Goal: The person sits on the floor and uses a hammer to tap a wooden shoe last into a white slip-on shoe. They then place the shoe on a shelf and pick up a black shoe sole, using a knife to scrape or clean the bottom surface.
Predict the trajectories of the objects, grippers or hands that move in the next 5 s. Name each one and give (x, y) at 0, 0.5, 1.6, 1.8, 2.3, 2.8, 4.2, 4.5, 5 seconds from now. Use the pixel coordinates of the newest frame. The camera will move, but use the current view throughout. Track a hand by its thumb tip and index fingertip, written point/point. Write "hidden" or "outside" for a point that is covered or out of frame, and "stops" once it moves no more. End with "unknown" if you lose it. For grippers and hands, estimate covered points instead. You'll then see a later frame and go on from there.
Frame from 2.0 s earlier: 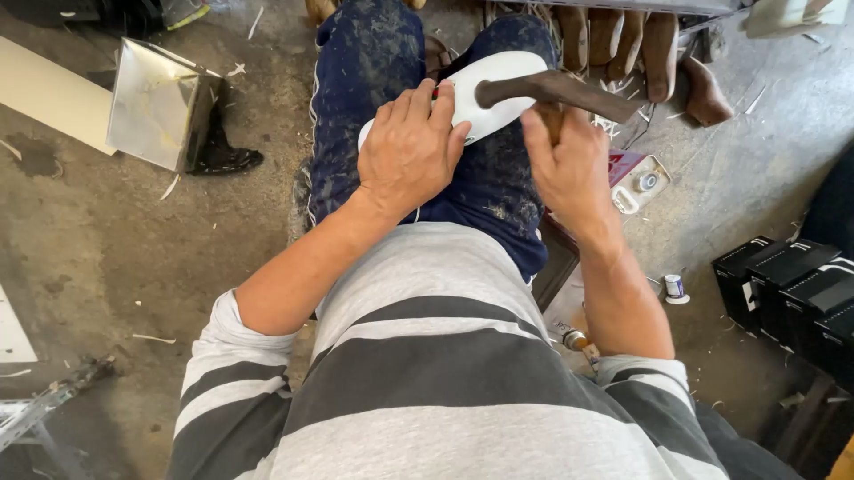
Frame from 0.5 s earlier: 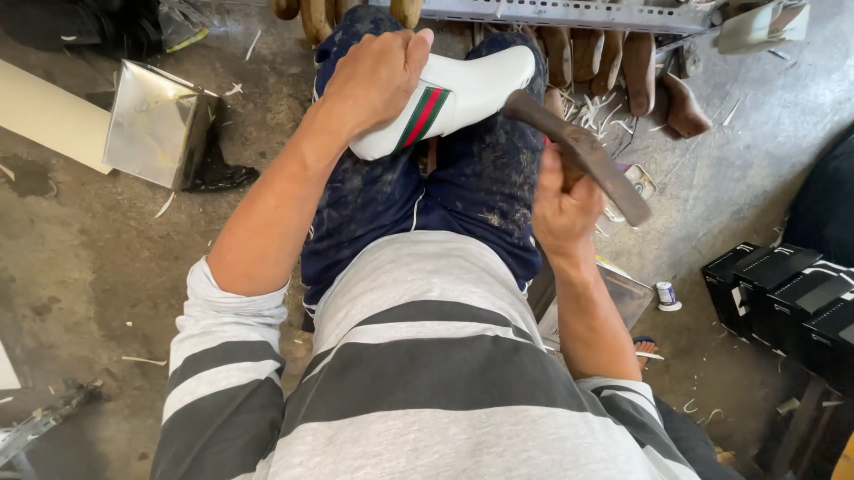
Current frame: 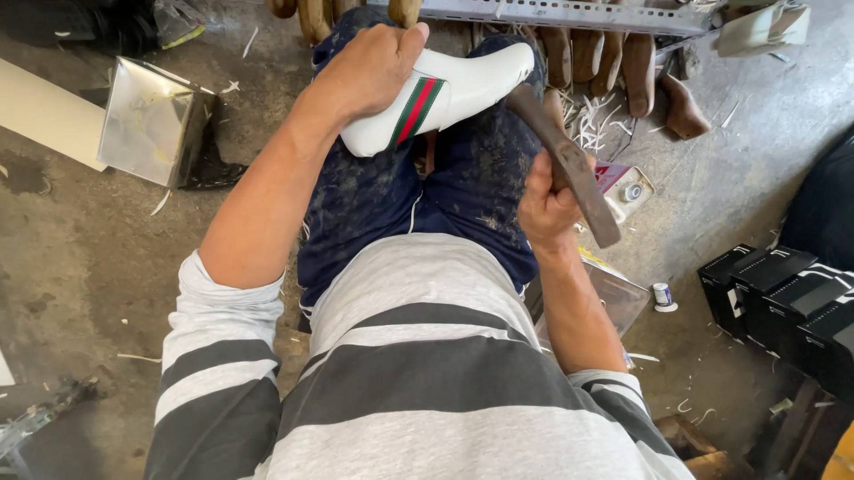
white slip-on shoe on wooden last: (435, 96) (456, 117) (464, 150) (462, 147) (465, 139) (472, 119) (439, 95) (359, 49) (354, 75)
cobbler's hammer with wooden handle: (566, 163) (616, 173) (586, 110) (576, 86) (547, 133) (520, 190) (505, 214) (503, 208) (498, 195)
left hand: (416, 31)/(393, 78) (440, 95)/(419, 74) (460, 177)/(461, 145) (459, 178)/(460, 147) (476, 159)/(453, 114) (461, 107)/(427, 103) (437, 123)/(436, 101) (283, 6)/outside (279, 35)/(367, 20)
right hand: (543, 159)/(550, 150) (592, 173)/(591, 166) (556, 125)/(556, 99) (555, 114)/(570, 125) (513, 145)/(538, 166) (496, 195)/(504, 217) (488, 231)/(505, 252) (493, 226)/(509, 233) (486, 209)/(506, 230)

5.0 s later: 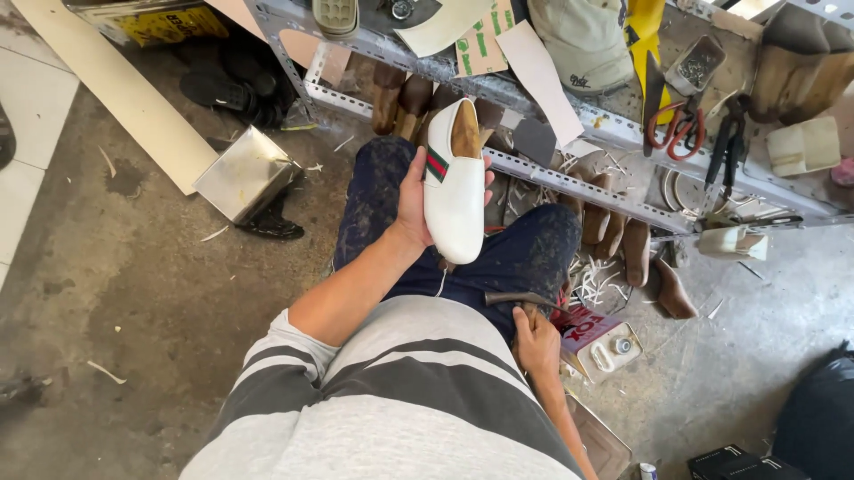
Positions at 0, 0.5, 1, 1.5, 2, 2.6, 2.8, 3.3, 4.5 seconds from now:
white slip-on shoe on wooden last: (455, 180) (457, 187) (465, 198) (457, 188) (460, 192) (464, 191) (468, 194) (473, 199) (534, 283)
cobbler's hammer with wooden handle: (526, 303) (528, 325) (537, 322) (539, 322) (535, 318) (535, 318) (535, 318) (537, 319) hidden
left hand: (418, 145)/(475, 152) (422, 151)/(468, 159) (446, 187)/(463, 170) (417, 162)/(451, 167) (433, 170)/(457, 171) (436, 173)/(460, 170) (439, 173)/(463, 171) (467, 192)/(468, 169) (513, 267)/(521, 196)
right hand: (514, 311)/(526, 337) (517, 334)/(526, 362) (525, 329)/(537, 357) (527, 328)/(537, 356) (523, 324)/(530, 351) (523, 324)/(530, 349) (524, 323)/(531, 349) (526, 325)/(534, 353) (561, 304)/(506, 282)

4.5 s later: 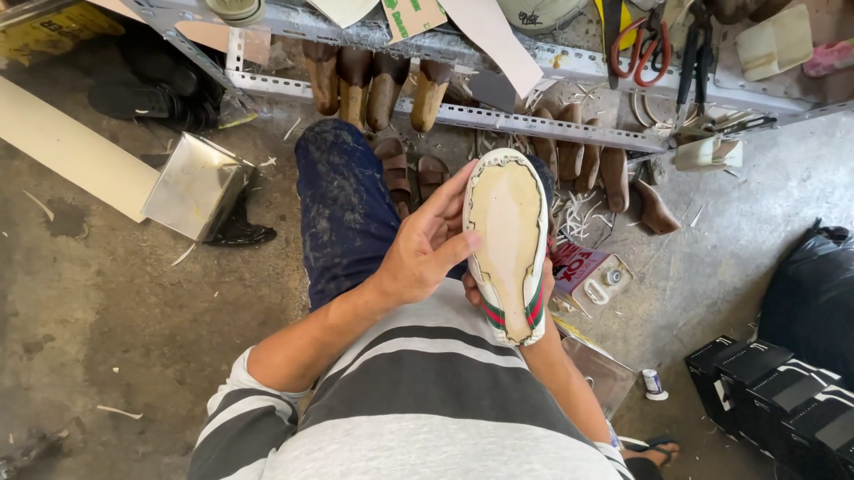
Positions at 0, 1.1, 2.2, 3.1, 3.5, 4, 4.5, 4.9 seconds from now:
white slip-on shoe on wooden last: (507, 247) (466, 201) (464, 209) (481, 189) (469, 193) (451, 186) (458, 192) (453, 198)
cobbler's hammer with wooden handle: hidden (517, 299) (517, 299) (584, 260) (558, 220) (609, 228) (598, 229) (560, 216)
left hand: (478, 240)/(474, 161) (445, 216)/(459, 182) (445, 241)/(460, 179) (468, 222)/(495, 166) (460, 225)/(484, 170) (467, 222)/(495, 165) (507, 219)/(500, 157) (517, 210)/(489, 185)
right hand: (542, 259)/(482, 247) (522, 273)/(495, 230) (513, 273)/(490, 247) (563, 270)/(564, 274) (533, 224)/(543, 213) (587, 235)/(594, 225) (576, 239)/(579, 233) (542, 222)/(547, 209)

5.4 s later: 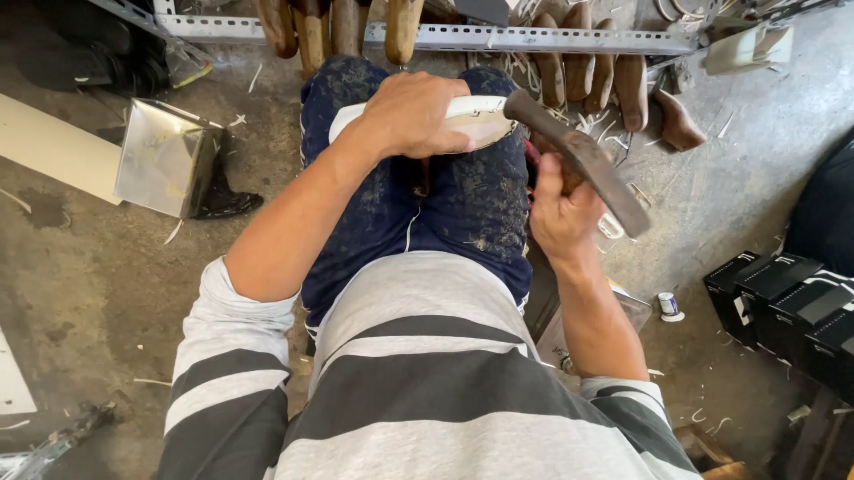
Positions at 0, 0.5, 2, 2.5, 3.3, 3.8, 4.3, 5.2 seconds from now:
cobbler's hammer with wooden handle: (576, 157) (542, 162) (489, 197) stops
dark wristwatch: hidden hidden outside outside outside outside (451, 176) (438, 174)
left hand: (462, 145)/(453, 111) (457, 132)/(451, 96) (389, 106)/(400, 87) (393, 97)/(402, 80) outside outside (448, 150)/(443, 128) (430, 141)/(428, 126)
right hand: (549, 158)/(561, 140) (518, 180)/(515, 186) outside unknown

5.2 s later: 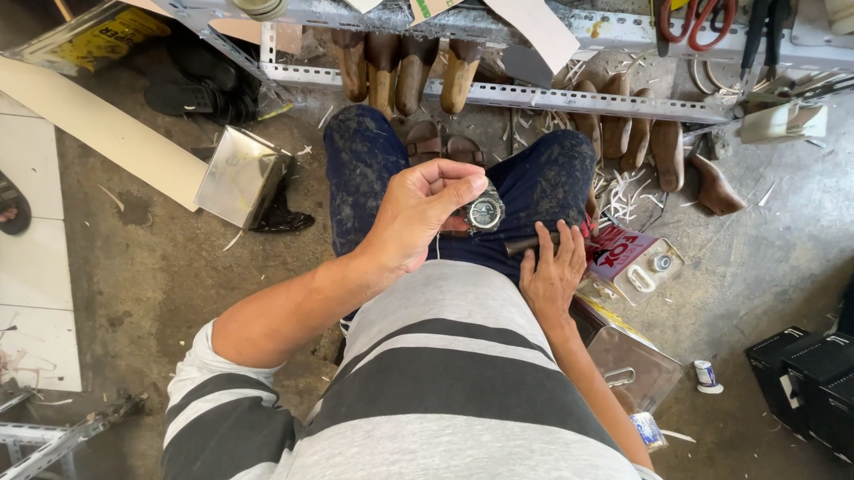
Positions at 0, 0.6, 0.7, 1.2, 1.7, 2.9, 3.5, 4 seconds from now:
dark wristwatch: (484, 212) (480, 216) (480, 216) (480, 218) (480, 219) hidden outside outside
right hand: (529, 248)/(538, 222) (531, 248)/(538, 222) (530, 248)/(538, 221) (530, 248)/(539, 222) (532, 248)/(540, 222) (536, 249)/(547, 221) (532, 250)/(542, 221) (546, 268)/(567, 241)

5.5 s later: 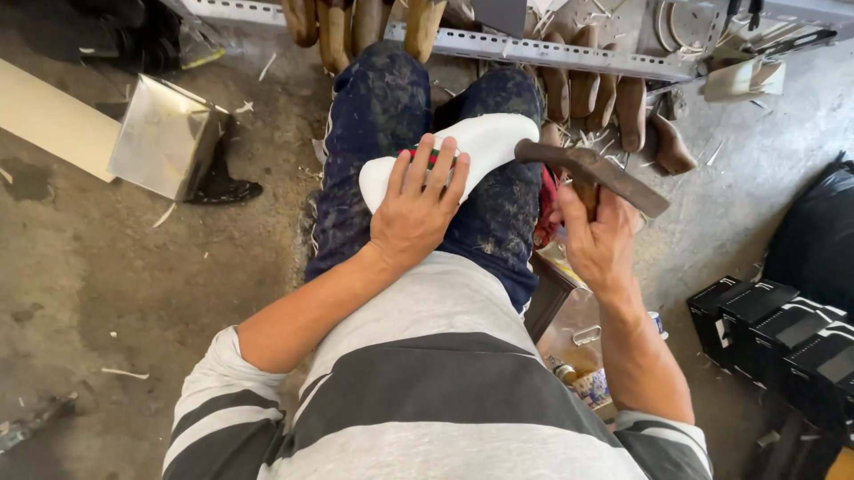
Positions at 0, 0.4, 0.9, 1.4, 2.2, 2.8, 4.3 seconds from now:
white slip-on shoe on wooden last: (456, 155) (452, 160) (458, 159) (458, 158) (466, 148) (461, 141) (461, 131)
cobbler's hammer with wooden handle: (587, 171) (566, 101) (567, 69) (542, 85) (548, 170) (545, 187) (539, 145)
left hand: (460, 185)/(466, 149) (445, 185)/(463, 160) (451, 187)/(466, 163) (455, 187)/(463, 161) (478, 169)/(456, 130) (468, 105)/(440, 115) (478, 154)/(466, 112)
right hand: (558, 184)/(558, 195) (553, 129)/(560, 119) (564, 102)/(580, 114) (530, 123)/(553, 115) (522, 178)/(538, 202) (528, 192)/(532, 191) (535, 156)/(524, 126)

